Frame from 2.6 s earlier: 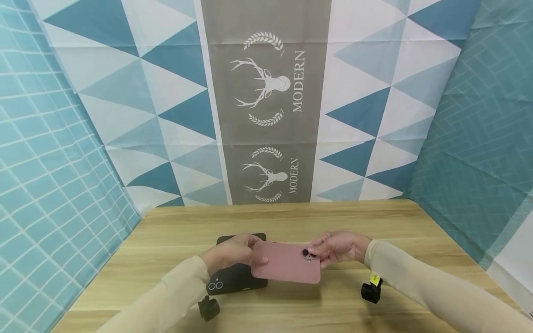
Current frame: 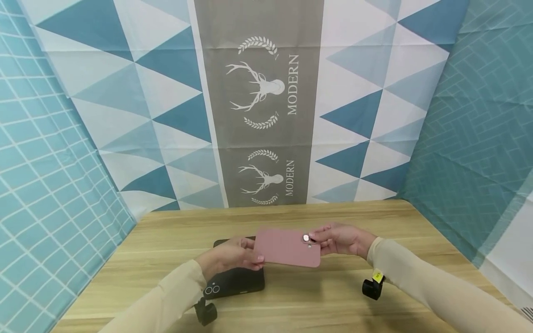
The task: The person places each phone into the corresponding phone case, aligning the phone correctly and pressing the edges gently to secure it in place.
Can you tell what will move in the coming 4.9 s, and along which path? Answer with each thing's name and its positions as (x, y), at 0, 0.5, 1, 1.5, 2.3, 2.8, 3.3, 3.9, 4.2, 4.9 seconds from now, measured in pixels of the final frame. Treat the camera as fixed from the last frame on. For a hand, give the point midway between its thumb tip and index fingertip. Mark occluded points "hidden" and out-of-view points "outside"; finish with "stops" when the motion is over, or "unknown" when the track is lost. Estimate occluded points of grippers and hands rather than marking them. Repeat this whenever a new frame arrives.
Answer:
phone in pink case: (287, 248) (284, 238) (282, 236) (283, 235) (281, 240) (283, 241) (287, 240) (289, 237) (289, 238) (302, 247)
left hand: (260, 260) (259, 253) (257, 250) (258, 247) (254, 242) (254, 242) (260, 239) (283, 241) (283, 242) (295, 249)
right hand: (303, 240) (298, 236) (295, 242) (297, 241) (295, 243) (296, 236) (300, 238) (301, 236) (300, 234) (333, 203)

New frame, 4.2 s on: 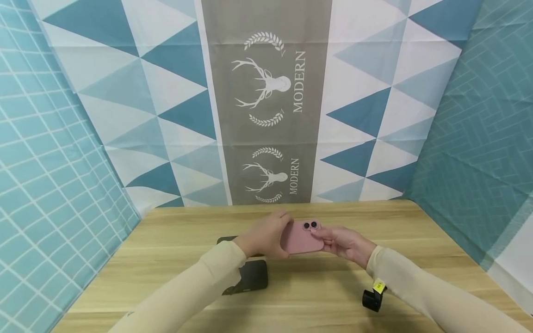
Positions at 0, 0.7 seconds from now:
phone in pink case: (293, 237) (306, 247)
left hand: (287, 241) (299, 249)
right hand: (305, 233) (338, 202)

